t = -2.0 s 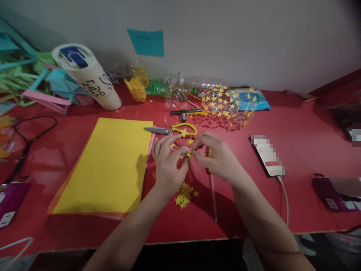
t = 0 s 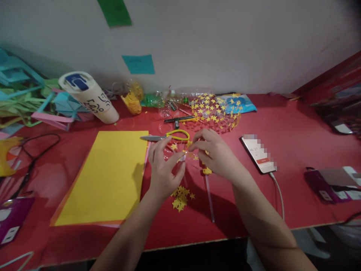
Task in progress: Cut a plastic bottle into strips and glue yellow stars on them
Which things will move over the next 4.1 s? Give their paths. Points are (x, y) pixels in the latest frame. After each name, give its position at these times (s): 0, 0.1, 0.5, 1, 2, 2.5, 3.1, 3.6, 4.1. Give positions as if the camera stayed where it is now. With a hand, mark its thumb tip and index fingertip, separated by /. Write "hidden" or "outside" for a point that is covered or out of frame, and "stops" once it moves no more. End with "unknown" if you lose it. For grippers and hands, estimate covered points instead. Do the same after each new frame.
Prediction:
clear plastic bottle cut into strips: (183, 157) (182, 157) (182, 156) (181, 157) (178, 156) (176, 156) (181, 160) (186, 162) (178, 159)
yellow paper star: hidden hidden (180, 155) (180, 157) (171, 163) hidden hidden hidden hidden
left hand: (182, 160)/(185, 154) (183, 159)/(185, 154) (167, 153)/(165, 141) (141, 144)/(149, 142) (143, 143)/(149, 149) (160, 156)/(159, 149) (161, 151)/(171, 155) (185, 171)/(183, 155) (182, 166)/(178, 153)
right hand: (198, 148)/(188, 153) (200, 147)/(189, 151) (208, 143)/(203, 145) (200, 156)/(196, 156) (199, 144)/(191, 140) (189, 144)/(186, 133) (189, 147)/(187, 147) (195, 146)/(194, 148) (213, 132)/(210, 131)

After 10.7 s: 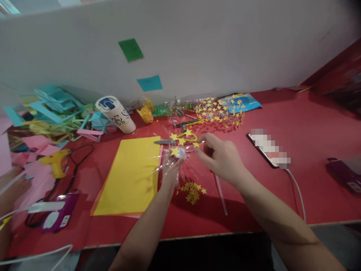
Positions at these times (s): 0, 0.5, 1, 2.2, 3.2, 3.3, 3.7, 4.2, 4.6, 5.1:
left hand: (185, 156)/(175, 151) (185, 154)/(176, 148) (182, 153)/(175, 147) (165, 159)/(160, 149) (164, 159)/(160, 150) (164, 159)/(160, 150) (154, 160)/(150, 153) (196, 179)/(194, 184) (194, 182)/(194, 186) (195, 185)/(195, 189)
right hand: (197, 148)/(196, 145) (206, 142)/(203, 138) (194, 143)/(190, 139) (211, 156)/(210, 159) (207, 156)/(208, 159) (206, 156)/(206, 159) (216, 157)/(215, 160) (197, 179)/(197, 183) (197, 180)/(194, 179) (199, 180)/(201, 186)

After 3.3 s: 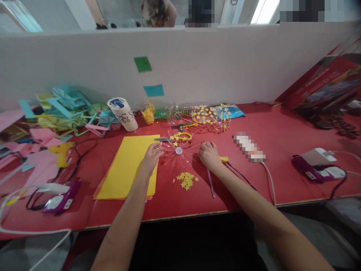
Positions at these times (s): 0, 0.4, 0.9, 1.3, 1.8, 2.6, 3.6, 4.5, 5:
yellow hot glue gun: (223, 159) (223, 159) (223, 159) (223, 159) (223, 159) (208, 155) (196, 151) (198, 158) (197, 158)
yellow paper star: hidden hidden hidden (188, 165) (188, 165) (181, 160) (171, 144) (175, 144) (175, 144)
left hand: (163, 151)/(160, 145) (155, 150)/(152, 145) (190, 161)/(188, 167) (188, 165)/(189, 169) (189, 168)/(189, 172) (181, 162)/(180, 166) (169, 146)/(169, 149) (171, 149)/(173, 152) (171, 149)/(173, 152)
right hand: (199, 152)/(199, 156) (207, 152)/(206, 155) (191, 162)/(191, 166) (191, 164)/(188, 165) (193, 165)/(194, 169) (215, 160)/(210, 153) (187, 156)/(190, 156) (188, 161)/(188, 164) (188, 161)/(190, 165)

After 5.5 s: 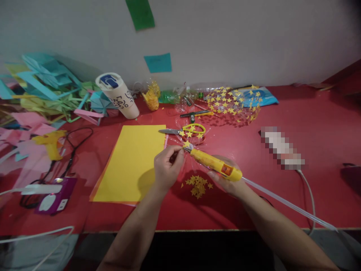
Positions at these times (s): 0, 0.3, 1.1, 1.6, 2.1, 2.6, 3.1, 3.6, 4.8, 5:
yellow hot glue gun: (215, 164) (216, 164) (234, 143) (224, 151) stops
yellow paper star: (187, 145) (186, 144) (187, 145) (190, 153) (191, 160) (191, 146) (197, 143) (199, 144) (198, 146) (197, 146)
left hand: (181, 151)/(184, 155) (181, 150)/(184, 154) (183, 151)/(184, 155) (189, 156)/(187, 160) (191, 161)/(188, 166) (191, 150)/(191, 146) (195, 142)/(195, 140) (194, 144)/(197, 143) stops
right hand: (203, 170)/(204, 172) (203, 170)/(205, 172) (224, 150)/(228, 150) (231, 150)/(228, 145) (197, 160)/(194, 164) (210, 140)/(210, 146) (208, 141)/(207, 146) (204, 143)/(203, 146) (198, 142)/(202, 143) (198, 141)/(201, 141)

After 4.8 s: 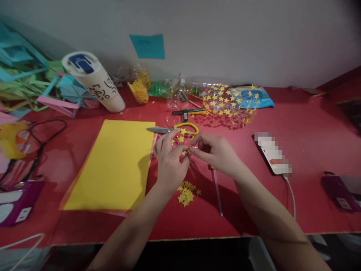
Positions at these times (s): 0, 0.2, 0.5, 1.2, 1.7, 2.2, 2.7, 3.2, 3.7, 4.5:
clear plastic bottle cut into strips: (184, 151) (184, 151) (184, 151) (183, 151) (184, 151) (184, 152) (185, 152) (183, 152) (183, 153) (179, 156)
left hand: (186, 150)/(189, 151) (185, 149)/(188, 151) (185, 149)/(189, 151) (185, 150)/(186, 147) (187, 152)/(186, 143) (170, 150)/(171, 148) (112, 129)/(115, 141) (152, 142)/(151, 139) (141, 134)/(142, 131) (172, 161)/(172, 152)
right hand: (189, 149)/(193, 149) (188, 148)/(192, 147) (189, 148)/(192, 142) (202, 137)/(204, 135) (210, 133)/(210, 134) (211, 136)/(210, 139) (209, 138)/(208, 141) (194, 150)/(185, 147) (210, 148)/(205, 145) (189, 148)/(187, 151)

